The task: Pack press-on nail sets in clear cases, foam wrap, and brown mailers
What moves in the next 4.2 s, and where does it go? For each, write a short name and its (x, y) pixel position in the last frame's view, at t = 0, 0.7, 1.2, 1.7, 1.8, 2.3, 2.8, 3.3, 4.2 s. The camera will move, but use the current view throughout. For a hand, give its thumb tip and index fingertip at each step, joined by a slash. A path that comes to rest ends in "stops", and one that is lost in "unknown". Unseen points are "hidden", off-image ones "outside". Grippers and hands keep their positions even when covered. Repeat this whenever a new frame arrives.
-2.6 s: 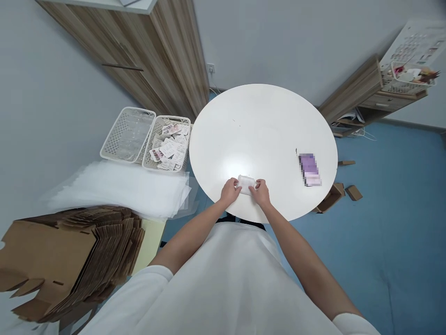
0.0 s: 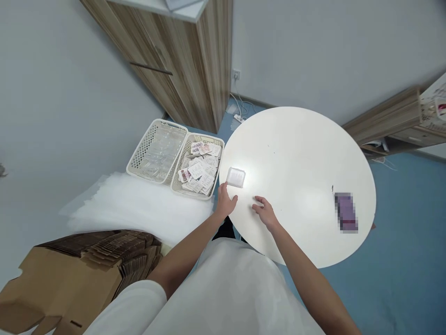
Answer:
brown cardboard mailer: (59, 293) (59, 293) (59, 293) (73, 294) (71, 291) (55, 299) (29, 316) (57, 313) (291, 224)
left hand: (236, 196)/(227, 183) (248, 235)/(242, 221) (159, 290)/(152, 278) (111, 316)/(104, 309) (111, 316)/(104, 308) (95, 321)/(109, 309) outside outside/(106, 328) (250, 237)/(249, 228)
right hand: (254, 205)/(255, 198) (265, 230)/(260, 221) (202, 256)/(197, 240) (115, 269)/(105, 264) (113, 262)/(110, 258) (95, 268)/(101, 260) (104, 321)/(108, 293) (95, 290)/(100, 266) (327, 241)/(321, 230)

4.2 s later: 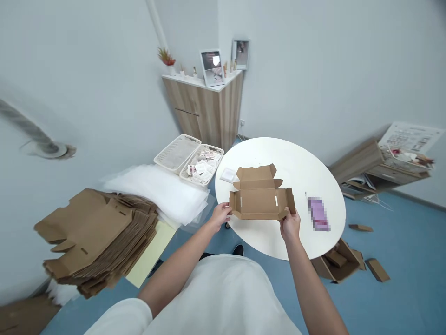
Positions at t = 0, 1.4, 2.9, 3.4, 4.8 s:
brown cardboard mailer: (260, 196) (266, 202) (258, 203) (255, 202) (254, 204)
left hand: (231, 208)/(232, 206) (247, 220)/(251, 217) (235, 214)/(232, 195) (239, 204)/(239, 201) (239, 223)/(245, 198)
right hand: (285, 208)/(284, 205) (286, 205)/(290, 202) (264, 227)/(268, 205) (256, 226)/(262, 206) (259, 225)/(270, 208)

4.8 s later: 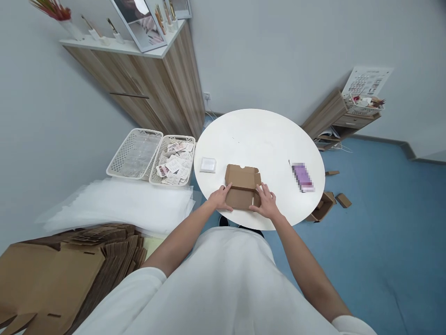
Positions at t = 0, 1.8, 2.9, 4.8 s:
foam-wrapped nail case: (208, 165) (208, 165) (208, 165) (262, 188)
brown cardboard mailer: (242, 188) (258, 185) (263, 178) (263, 178)
left hand: (232, 211)/(232, 184) (246, 204)/(245, 191) (205, 169)/(198, 166) (246, 168)/(243, 173)
right hand: (252, 207)/(259, 187) (274, 198)/(270, 198) (222, 171)/(223, 169) (286, 173)/(277, 176)

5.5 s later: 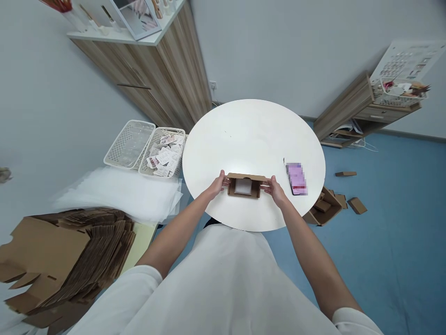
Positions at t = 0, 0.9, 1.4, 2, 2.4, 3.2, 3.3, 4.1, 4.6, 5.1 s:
brown cardboard mailer: (245, 183) (244, 189) (244, 188) (244, 185) (245, 186) (236, 191) (236, 195) (264, 210) (355, 224) (366, 207)
left hand: (223, 171)/(232, 177) (229, 194)/(226, 185) (233, 199)/(231, 184) (230, 185)/(230, 174) (228, 179)/(229, 177) (224, 200)/(222, 192) (224, 202)/(221, 193) (252, 208)/(251, 197) (344, 221)/(334, 204) (337, 210)/(331, 198)
right hand: (274, 176)/(261, 178) (262, 199)/(263, 191) (259, 201)/(261, 187) (261, 181)/(258, 178) (262, 183)/(259, 178) (246, 206)/(250, 198) (247, 208)/(253, 200) (279, 219)/(282, 212) (370, 237)/(372, 233) (361, 228)/(359, 219)

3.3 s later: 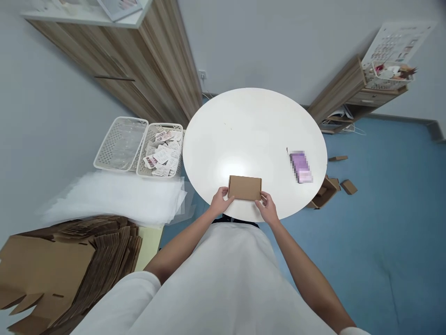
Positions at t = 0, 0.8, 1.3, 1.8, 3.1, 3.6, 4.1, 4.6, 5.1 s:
brown cardboard mailer: (245, 188) (274, 200) (358, 205) (367, 188) hidden hidden hidden hidden hidden
press-on nail card: hidden hidden hidden hidden hidden hidden (155, 162) (169, 162) (234, 179)
left hand: (233, 196)/(229, 188) (262, 200)/(259, 189) (348, 203)/(337, 188) (342, 194)/(335, 183) (165, 201)/(162, 196) unknown
right hand: (257, 200)/(261, 192) (289, 207)/(290, 201) (372, 215)/(372, 211) (364, 207)/(361, 199) (193, 179)/(189, 176) (157, 162)/(151, 156) (156, 159)/(150, 158) (179, 164)/(174, 163) (241, 181)/(239, 181)

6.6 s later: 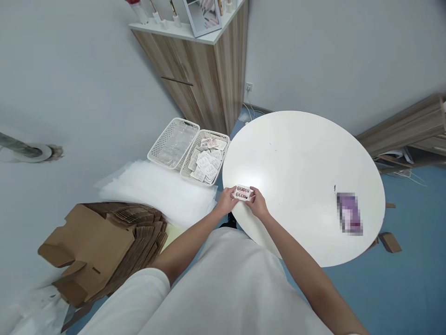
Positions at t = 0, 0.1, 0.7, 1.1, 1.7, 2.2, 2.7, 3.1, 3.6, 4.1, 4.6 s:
press-on nail card: (242, 193) (240, 191) (237, 187) (237, 179) (236, 180) (236, 180) (236, 180) (236, 180) hidden hidden hidden
clear plastic case: hidden hidden hidden hidden hidden hidden hidden hidden hidden (181, 155) (172, 150)
left hand: (239, 200)/(238, 187) (235, 197)/(236, 185) (231, 197)/(231, 184) (230, 190)/(230, 178) (230, 189)/(229, 178) (232, 191)/(230, 180) (237, 215)/(233, 206) (217, 217)/(215, 210) (174, 166)/(169, 161) (178, 156)/(178, 152) (168, 149)/(166, 145)
right hand: (247, 202)/(250, 188) (244, 199)/(247, 186) (240, 200)/(247, 190) (237, 191)/(245, 183) (238, 189)/(245, 182) (243, 196)/(248, 186) (256, 215)/(255, 207) (236, 211)/(235, 206) (191, 167)/(193, 164) (183, 158)/(184, 154) (180, 151)/(179, 147)

